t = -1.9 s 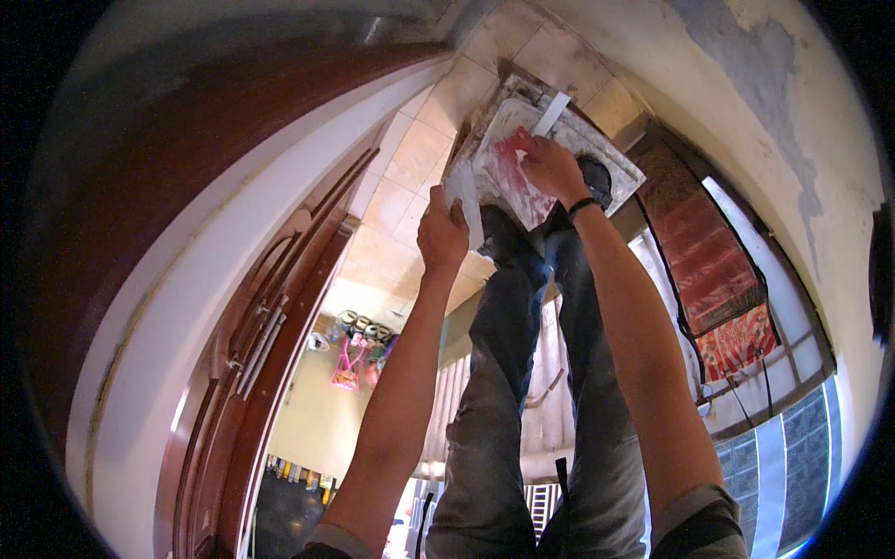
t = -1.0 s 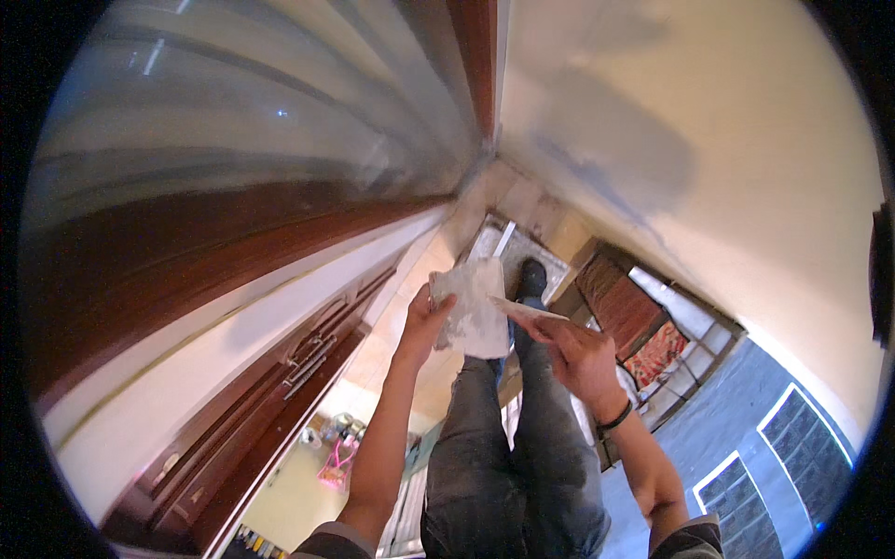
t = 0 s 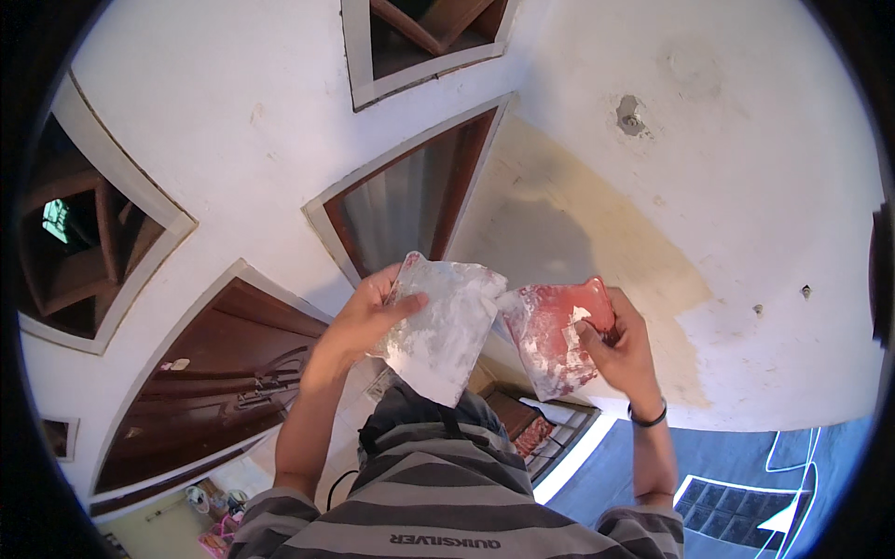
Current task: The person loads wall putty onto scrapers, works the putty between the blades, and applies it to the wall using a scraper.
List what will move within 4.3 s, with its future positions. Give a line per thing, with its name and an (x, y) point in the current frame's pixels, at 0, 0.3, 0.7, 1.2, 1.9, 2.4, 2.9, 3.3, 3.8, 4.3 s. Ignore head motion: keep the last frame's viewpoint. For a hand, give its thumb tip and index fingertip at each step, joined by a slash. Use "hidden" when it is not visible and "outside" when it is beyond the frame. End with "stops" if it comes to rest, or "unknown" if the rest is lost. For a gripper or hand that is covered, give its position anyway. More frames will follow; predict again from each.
red putty scraper: (557, 333) (554, 337) (532, 361) (637, 253) (646, 163) (632, 180) (625, 175) (622, 180) (647, 184) (669, 176)
gray putty-covered scraper: (441, 324) (454, 329) (456, 332) (542, 243) (535, 226) (523, 239) (408, 354) (392, 361) (394, 365) (402, 373)
left hand: (428, 298)/(433, 278) (450, 299)/(455, 283) (448, 308)/(453, 298) (529, 219)/(533, 212) (517, 204)/(517, 198) (506, 220)/(508, 209) (395, 333)/(401, 317) (381, 339)/(386, 319) (380, 345)/(386, 334) (386, 353)/(395, 337)
right hand: (584, 325)/(586, 299) (571, 323)/(562, 300) (548, 341)/(534, 320) (665, 245)/(665, 230) (654, 183)/(666, 168) (637, 214)/(639, 179) (595, 200)/(594, 165) (586, 200)/(590, 168) (614, 213)/(613, 179) (645, 218)/(634, 180)

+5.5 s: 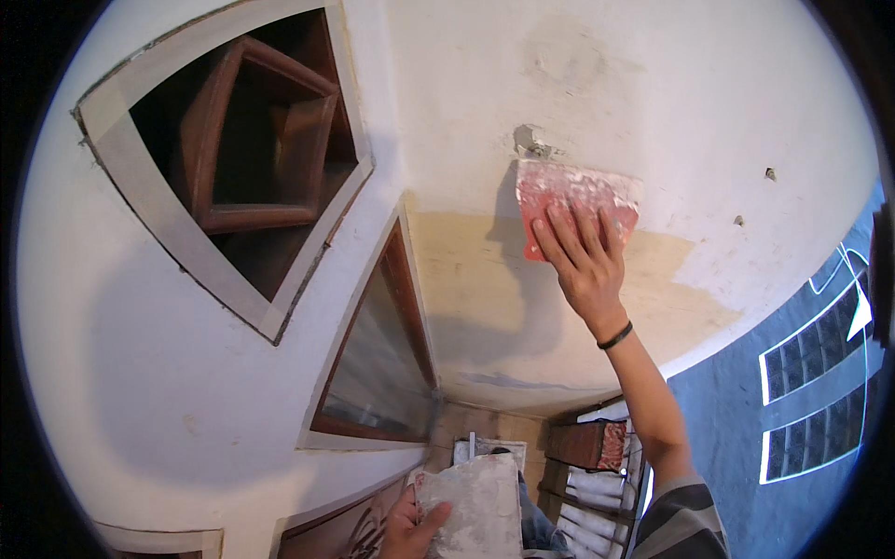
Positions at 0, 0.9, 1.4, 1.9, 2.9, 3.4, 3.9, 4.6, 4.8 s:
red putty scraper: (576, 204) (546, 249) (511, 197) (509, 213) (557, 196) (565, 265) (608, 415) (579, 444) (579, 400)
gray putty-covered scraper: (471, 507) (462, 504) (419, 524) (422, 527) (469, 494) (455, 484) (476, 479) (482, 436) (477, 464)
left hand: (451, 503)/(450, 485) (441, 501)/(439, 481) (400, 531)/(386, 503) (397, 536)/(383, 506) (437, 490)/(427, 458) (422, 483)/(407, 453) (456, 457)/(446, 421) (471, 416)/(469, 410) (460, 441)/(457, 425)
right hand: (558, 249)/(542, 219) (565, 294)/(552, 254) (486, 241)/(489, 191) (490, 252)/(484, 210) (543, 246)/(525, 215) (607, 297)/(589, 267) (631, 387)/(622, 344) (579, 420)/(548, 395) (598, 388)/(585, 357)

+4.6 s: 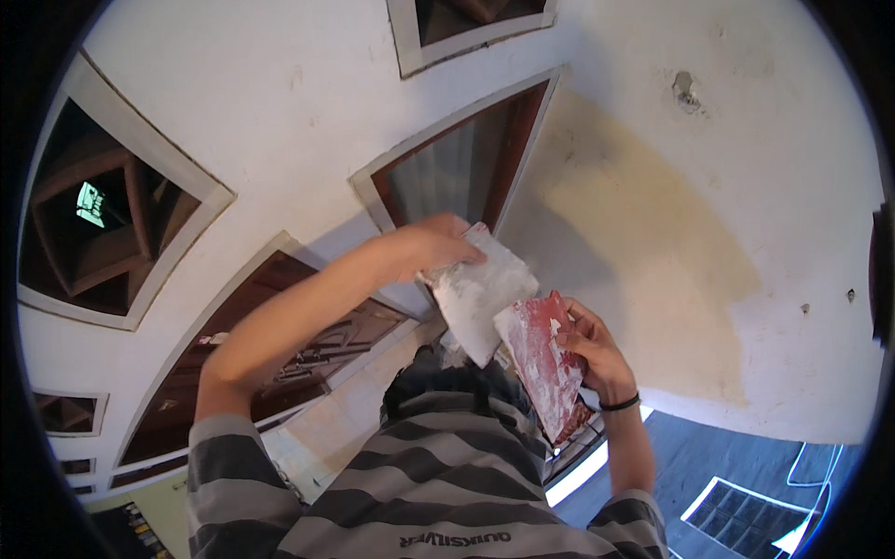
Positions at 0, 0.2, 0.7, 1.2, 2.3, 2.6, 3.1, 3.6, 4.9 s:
red putty scraper: (543, 361) (570, 321) (644, 262) (633, 106) (608, 73) (631, 77) (620, 69) (621, 80) (745, 177)
gray putty-covered scraper: (478, 291) (457, 308) (444, 298) (360, 342) (303, 310) (301, 310) (300, 308) (299, 307) (350, 330)
left hand: (481, 266)/(484, 264) (459, 277)/(466, 268) (423, 279)/(433, 258) (338, 338)/(346, 312) (274, 328)/(282, 307) (273, 330)/(281, 310) (274, 326)/(279, 307) (270, 316)/(277, 295) (335, 310)/(345, 291)
right hand: (557, 338)/(551, 301) (592, 324)/(601, 292) (664, 287)/(672, 263) (591, 129)/(642, 109) (569, 65)/(621, 56) (584, 70)/(642, 64) (578, 64)/(635, 57) (573, 74)/(625, 57) (767, 186)/(782, 169)

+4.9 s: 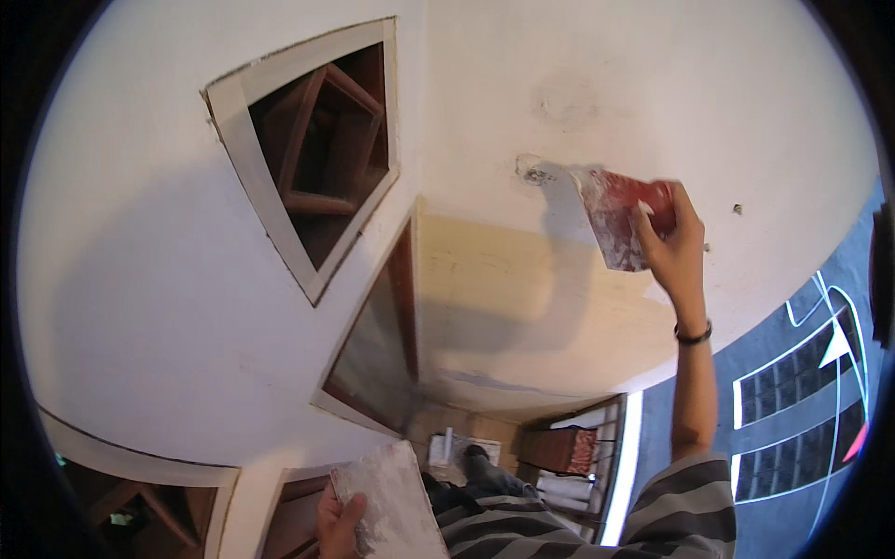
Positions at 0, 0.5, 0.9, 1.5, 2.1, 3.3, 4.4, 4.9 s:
red putty scraper: (624, 212) (578, 160) (580, 148) (579, 189) (600, 158) (596, 150) (609, 166) (593, 214)
gray putty-covered scraper: (386, 503) (427, 491) (426, 491) (423, 493) (446, 487) (460, 489) (443, 501) (420, 516)
left hand: (364, 495)/(359, 475) (403, 484)/(397, 463) (402, 488)/(393, 464) (399, 489)/(388, 463) (423, 482)/(415, 460) (434, 484)/(424, 465) (419, 496)/(409, 471) (395, 507)/(386, 482)
right hand: (643, 206)/(649, 186) (589, 149)/(581, 124) (590, 142)/(582, 116) (621, 220)/(610, 191) (628, 206)/(596, 198) (623, 201)/(593, 191) (626, 212)/(598, 199) (580, 246)/(566, 220)

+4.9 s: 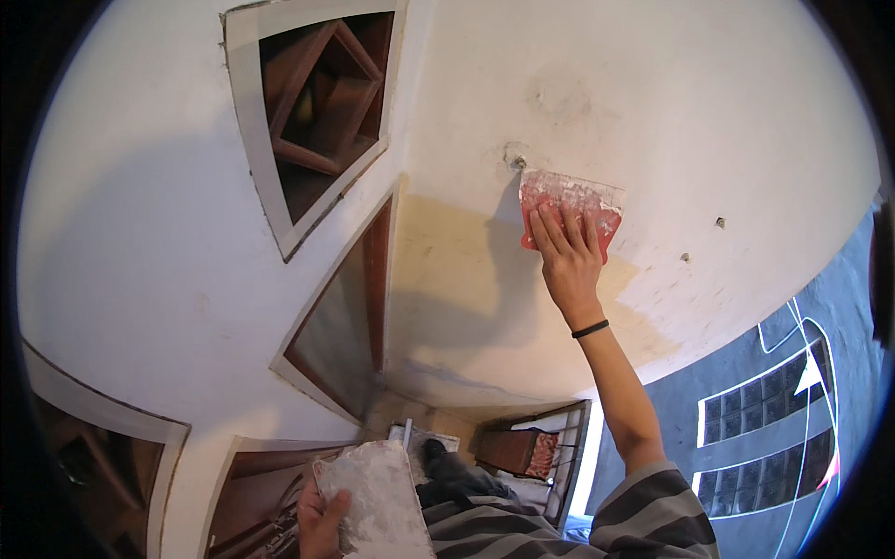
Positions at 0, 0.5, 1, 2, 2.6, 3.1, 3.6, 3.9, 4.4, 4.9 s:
red putty scraper: (569, 208) (563, 217) (562, 192) (582, 175) (516, 243) (485, 194) (471, 196) (473, 202) (497, 197) (514, 213)
gray putty-covered scraper: (373, 502) (349, 502) (347, 498) (362, 488) (353, 487) (304, 495) (297, 488) (296, 497) (313, 498) (314, 502)
left hand: (347, 490)/(339, 463) (324, 500)/(321, 476) (322, 496)/(314, 466) (340, 480)/(332, 450) (328, 483)/(316, 453) (291, 517)/(280, 490) (279, 506)/(273, 482) (281, 516)/(274, 494) (292, 508)/(285, 476) (293, 512)/(284, 478)
right hand: (552, 239)/(542, 211) (536, 246)/(532, 216) (576, 194)/(573, 183) (599, 167)/(601, 157) (511, 277)/(508, 243) (449, 215)/(471, 179) (430, 206)/(460, 172) (434, 225)/(466, 193) (499, 224)/(508, 205) (519, 232)/(529, 217)

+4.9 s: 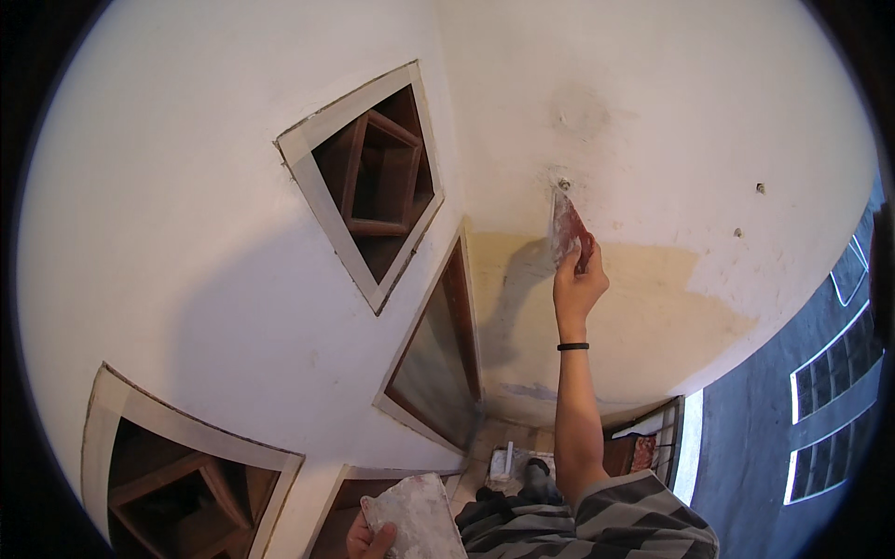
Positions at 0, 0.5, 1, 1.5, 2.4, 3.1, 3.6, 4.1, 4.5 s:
red putty scraper: (569, 229) (559, 225) (588, 248) (591, 223) (588, 163) (575, 153) (551, 150) (548, 152) (578, 142)
gray putty-covered scraper: (414, 518) (418, 519) (425, 519) (439, 517) (461, 516) stops
left hand: (393, 528)/(386, 500) (397, 526)/(389, 498) (404, 525)/(396, 498) (416, 519)/(409, 491) (437, 509)/(431, 485) (442, 505)/(436, 481) (442, 510)/(439, 491) (437, 513)/(431, 488) (441, 510)/(434, 484)
right hand: (577, 246)/(584, 230) (569, 243)/(576, 227) (583, 277)/(578, 246) (577, 262)/(564, 236) (607, 157)/(601, 141) (590, 144)/(585, 132) (573, 141)/(562, 129) (563, 140)/(559, 131) (585, 129)/(586, 118)

